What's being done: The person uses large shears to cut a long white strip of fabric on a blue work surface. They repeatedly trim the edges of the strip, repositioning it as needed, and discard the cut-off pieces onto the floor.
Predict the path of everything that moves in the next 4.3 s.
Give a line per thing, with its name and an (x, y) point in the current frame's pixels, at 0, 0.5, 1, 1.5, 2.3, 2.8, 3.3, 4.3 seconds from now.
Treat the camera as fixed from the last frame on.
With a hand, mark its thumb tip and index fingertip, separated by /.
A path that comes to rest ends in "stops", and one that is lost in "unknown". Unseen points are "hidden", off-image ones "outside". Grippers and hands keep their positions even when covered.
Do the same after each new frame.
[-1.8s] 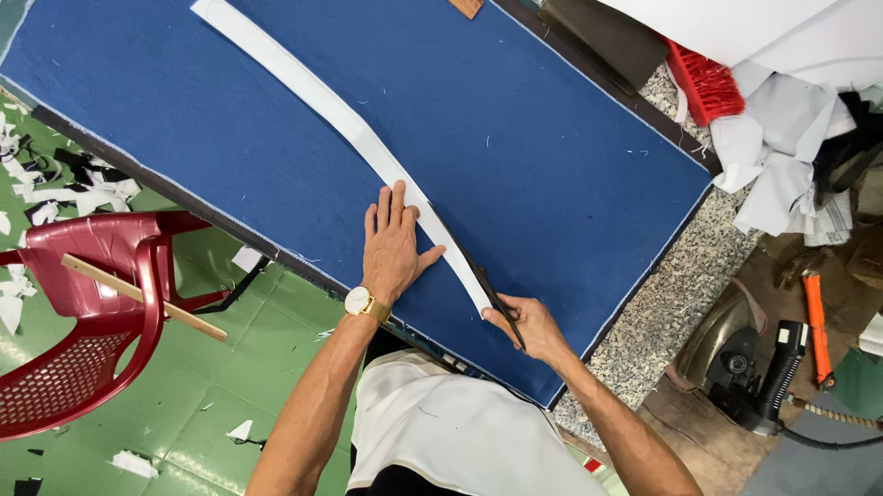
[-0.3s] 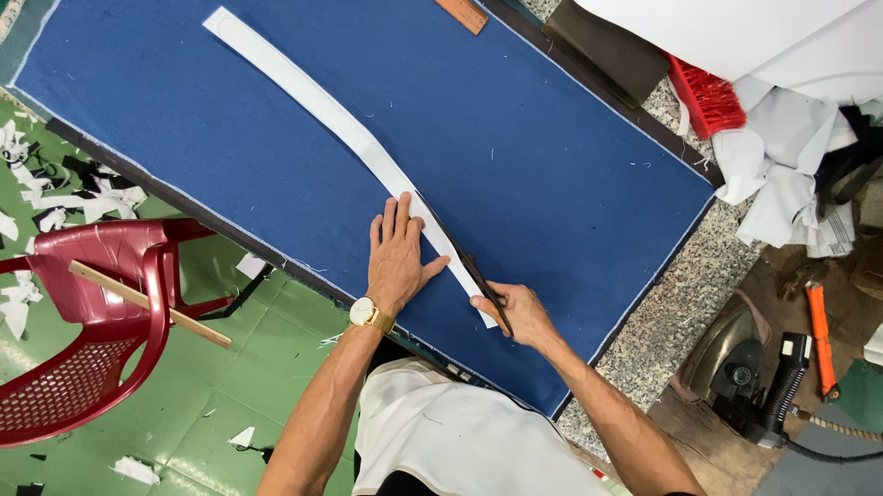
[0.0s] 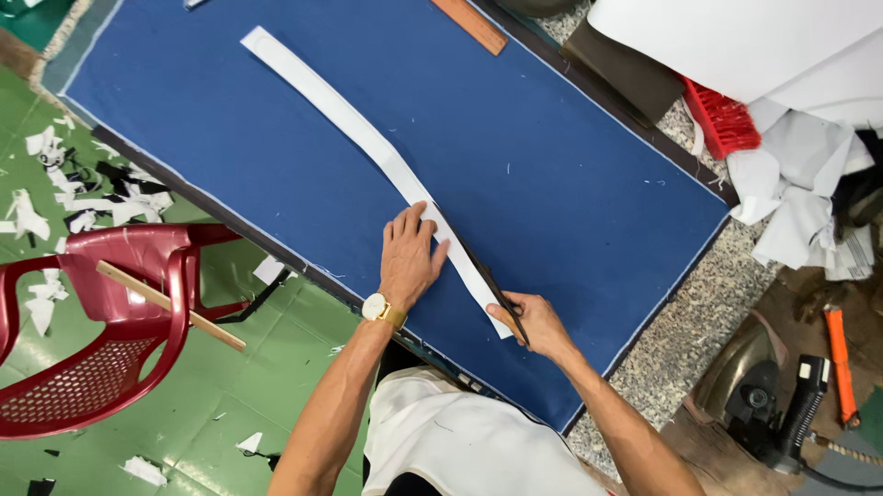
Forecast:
large black shears: (483, 271) (485, 272) (484, 271) (480, 264) (475, 255) (468, 247) (466, 246) (456, 235)
left hand: (448, 243)/(432, 233) (435, 232)/(408, 184) (436, 232)/(403, 188) (437, 232)/(404, 192) (436, 232)/(405, 192) (436, 232)/(404, 191) (427, 217)/(403, 192) (413, 216)/(403, 191)
right hand: (488, 310)/(495, 301) (491, 311)/(498, 300) (492, 307)/(499, 298) (485, 300)/(493, 291) (481, 292)/(489, 283) (468, 281)/(476, 272) (470, 282)/(477, 276) (456, 268)/(466, 263)

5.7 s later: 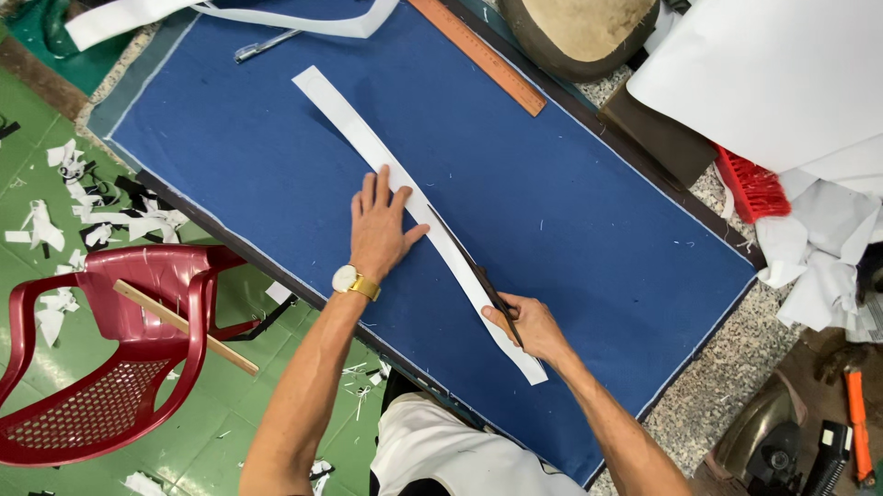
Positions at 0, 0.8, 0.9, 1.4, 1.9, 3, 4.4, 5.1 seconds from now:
large black shears: (479, 274) (473, 262) (473, 263) (472, 261) (461, 250) (453, 237) (470, 261) (460, 253)
long white fabric strip: (421, 212) (419, 211) (418, 211) (420, 212) (421, 213) (421, 215) (443, 247) (439, 246)
left hand: (426, 229)/(408, 191) (429, 228)/(400, 198) (430, 228)/(400, 199) (430, 228)/(400, 199) (429, 228)/(400, 198) (429, 228)/(400, 199) (413, 213)/(388, 193) (408, 211)/(389, 194)
right hand: (484, 310)/(494, 302) (472, 297)/(481, 288) (471, 300)/(481, 288) (472, 296)/(481, 288) (457, 286)/(468, 279) (454, 274)/(463, 268) (475, 297)/(483, 287) (458, 287)/(469, 278)

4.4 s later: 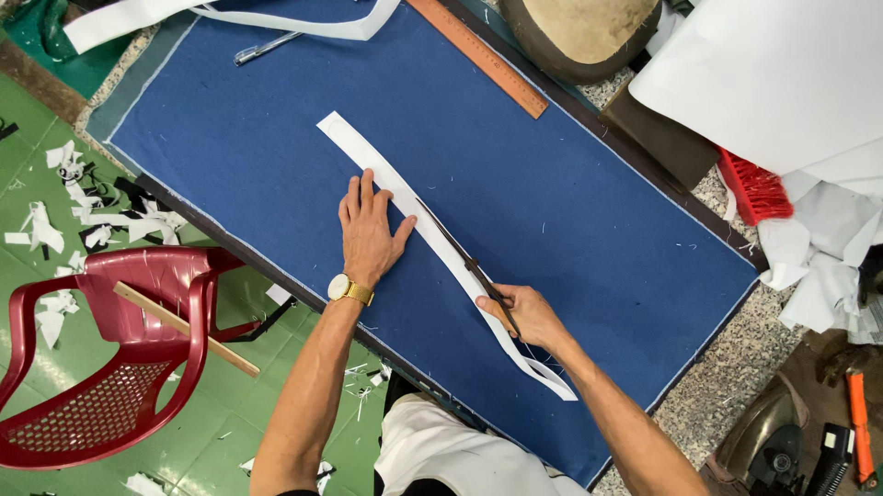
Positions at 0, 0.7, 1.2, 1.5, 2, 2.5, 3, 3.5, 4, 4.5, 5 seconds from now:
large black shears: (472, 266) (462, 257) (464, 258) (457, 247) (454, 243) (445, 234) (444, 231) (444, 230) (436, 224) (432, 220) (430, 215)
left hand: (414, 217)/(390, 198) (410, 216)/(391, 198) (410, 215)/(389, 198) (410, 215)/(390, 199) (410, 216)/(389, 199) (410, 216)/(390, 198) (408, 216)/(389, 199) (392, 197)/(383, 188) (392, 192)/(364, 175) stops
right hand: (477, 302)/(485, 292) (460, 292)/(471, 283) (463, 290)/(473, 285) (458, 282)/(469, 275) (458, 280)/(469, 272) (447, 269)/(459, 261) (447, 268)/(458, 258) (449, 264)/(459, 258) (440, 259)/(454, 252) (433, 255)/(449, 249) (434, 249)/(446, 244)

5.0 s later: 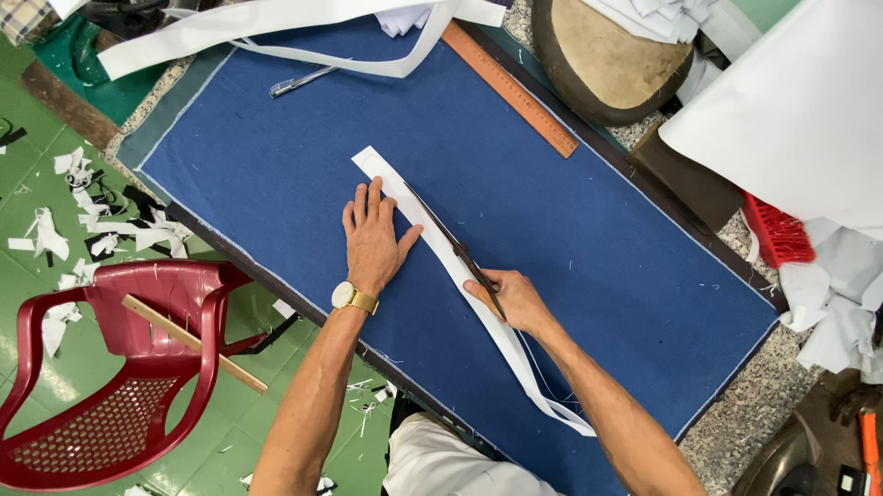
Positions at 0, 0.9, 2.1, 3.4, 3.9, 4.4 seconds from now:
large black shears: (461, 251) (456, 240) (446, 229) (432, 216) (542, 278) (501, 286)
thin white fabric trimmings: (538, 366) (538, 366) (538, 366) (538, 366) (515, 242) (499, 238)
right hand: (465, 286)/(474, 279) (460, 275)/(466, 269) (450, 265)/(458, 258) (433, 253)/(443, 246) (542, 309)/(540, 300) (501, 310)/(505, 318)

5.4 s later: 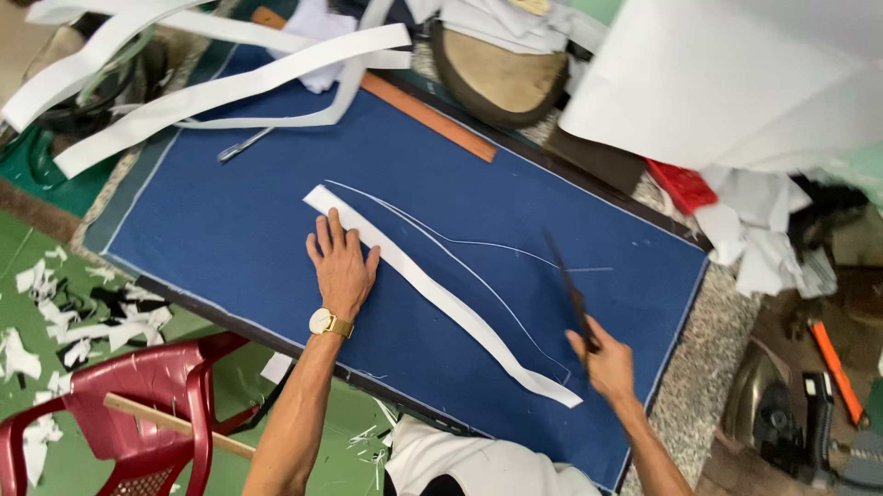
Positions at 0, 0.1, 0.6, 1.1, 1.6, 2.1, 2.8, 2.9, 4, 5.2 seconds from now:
large black shears: (575, 299) (617, 325) (639, 341) (625, 316) (635, 333) stops
long white fabric strip: (439, 296) (439, 296) (439, 296) (439, 296) (439, 296) (427, 308) (514, 327) (528, 338) (501, 218) (573, 164)
thin white fabric trimmings: (455, 249) (455, 249) (535, 239) (324, 484) hidden hidden hidden hidden hidden hidden
left hand: (377, 248)/(354, 234) (404, 253)/(392, 224) (478, 261)/(475, 267) outside (286, 426)/(278, 419) (421, 285)/(412, 284) (456, 384)/(459, 388) (448, 379)/(453, 384) (402, 143)/(397, 142) (339, 137)/(316, 97)
right hand: (571, 336)/(583, 320) (605, 360)/(621, 343) (621, 370)/(637, 359) (608, 358)/(626, 330) (548, 353)/(553, 332) (425, 316)/(430, 308) (577, 322)/(570, 298) (621, 322)/(621, 301) (698, 315)/(686, 315) (607, 379)/(627, 369)

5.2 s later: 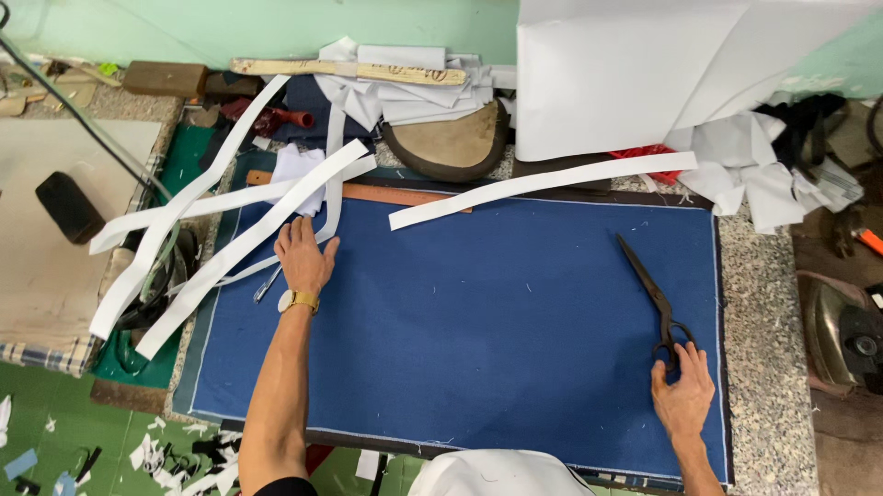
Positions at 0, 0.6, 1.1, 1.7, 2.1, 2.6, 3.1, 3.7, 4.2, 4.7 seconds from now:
long white fabric strip: (251, 238) (320, 119) (356, 310) (429, 330) (435, 331) (451, 348) (451, 344) stops
bent translucent white strip: (330, 230) (304, 236) (349, 210) stops
left hand: (336, 239)/(308, 217) (366, 187)/(362, 176) (362, 319)/(348, 296) (426, 384)/(421, 363) (483, 393)/(473, 367) (550, 421)/(536, 397) (554, 414)/(544, 387) (568, 394)/(545, 382) (570, 391)/(540, 371) (565, 386)/(530, 368)
right hand: (661, 363)/(677, 345) (557, 349)/(567, 314) (533, 378)/(548, 326) (557, 378)/(553, 351) (578, 391)/(574, 370) (603, 418)/(595, 399) stops

